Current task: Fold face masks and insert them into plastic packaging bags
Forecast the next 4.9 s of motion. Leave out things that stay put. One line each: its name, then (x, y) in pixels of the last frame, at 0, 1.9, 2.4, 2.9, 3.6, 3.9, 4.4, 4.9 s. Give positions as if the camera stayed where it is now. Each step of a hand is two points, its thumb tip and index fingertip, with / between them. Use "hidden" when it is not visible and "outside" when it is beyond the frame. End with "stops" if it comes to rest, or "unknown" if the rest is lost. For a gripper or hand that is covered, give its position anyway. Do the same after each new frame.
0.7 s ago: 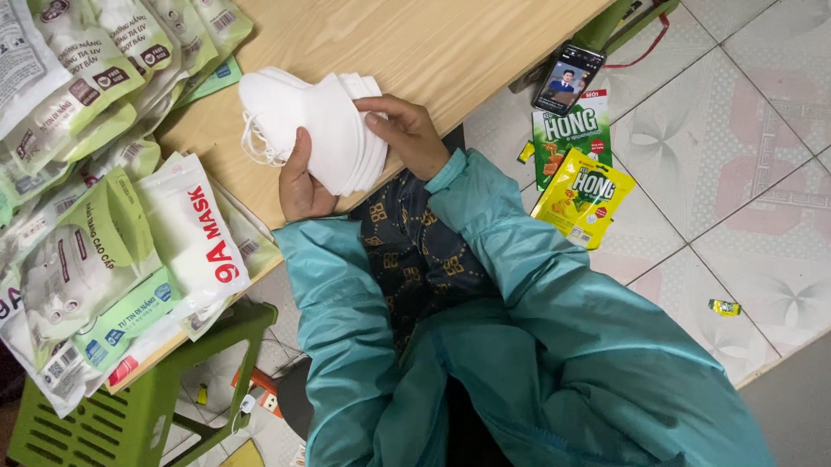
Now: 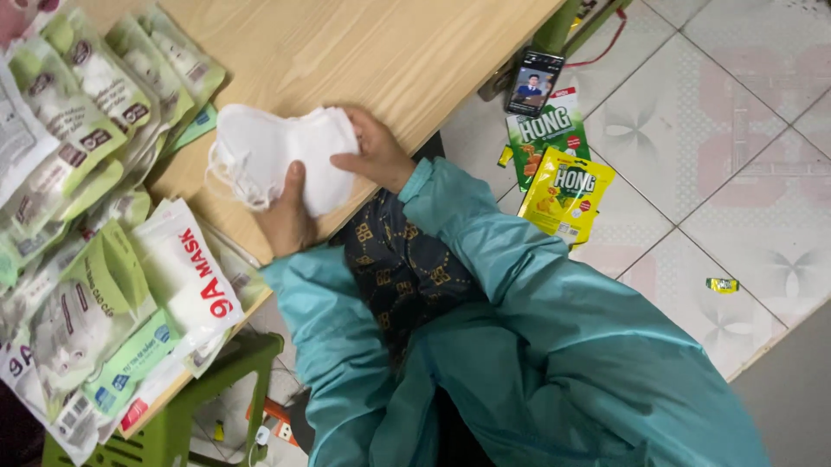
stack of white face masks: (288, 158) (266, 176) (269, 171) (266, 176) (237, 185) (347, 205) (441, 110) (381, 161)
teal-edged clear plastic mask bag: hidden hidden hidden outside (314, 135) (326, 136) (326, 136) (297, 133)
left hand: (298, 164)/(260, 147) (290, 200)/(269, 192) (291, 195)/(266, 187) (289, 199)/(268, 193) (272, 207)/(250, 203) (383, 225)/(362, 215) (336, 198)/(326, 188) (342, 176)/(337, 167)
right hand: (328, 158)/(329, 103) outside unknown

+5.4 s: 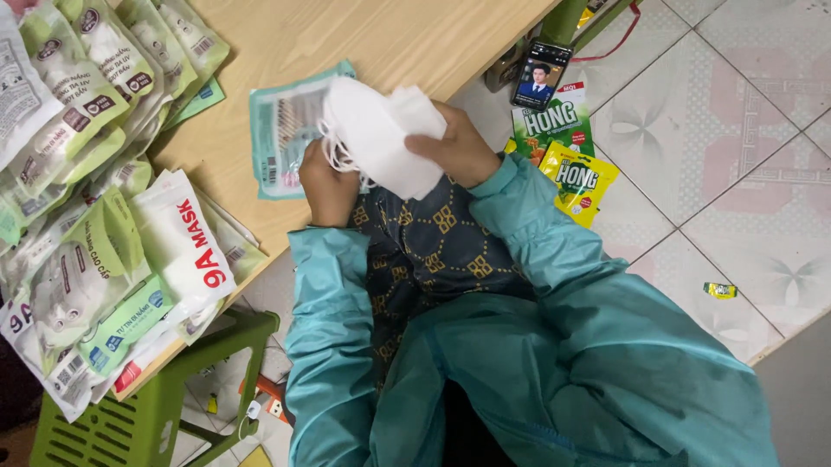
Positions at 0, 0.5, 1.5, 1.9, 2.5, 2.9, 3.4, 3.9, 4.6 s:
stack of white face masks: (383, 136) (348, 137) (364, 132) (365, 139) (389, 165) (341, 154) (390, 231) (362, 222) (258, 182)
teal-edged clear plastic mask bag: (305, 132) (294, 138) (280, 140) (282, 137) (333, 128) (333, 138) (389, 222) (358, 209) (261, 181)
left hand: (350, 149)/(342, 147) (349, 146)/(341, 145) (328, 149)/(324, 142) (321, 153)/(320, 148) (355, 163)/(354, 151) (374, 174)/(374, 160) (369, 213)/(314, 176) (315, 226)/(305, 215) (170, 317)/(97, 338)
right hand: (399, 140)/(398, 111) (373, 143)/(356, 76) (354, 154)/(335, 139) (397, 144)/(430, 90) (399, 152)/(396, 128) (374, 147)/(371, 143) (383, 217)/(367, 197) (384, 183)/(375, 149) (296, 161)/(285, 102)

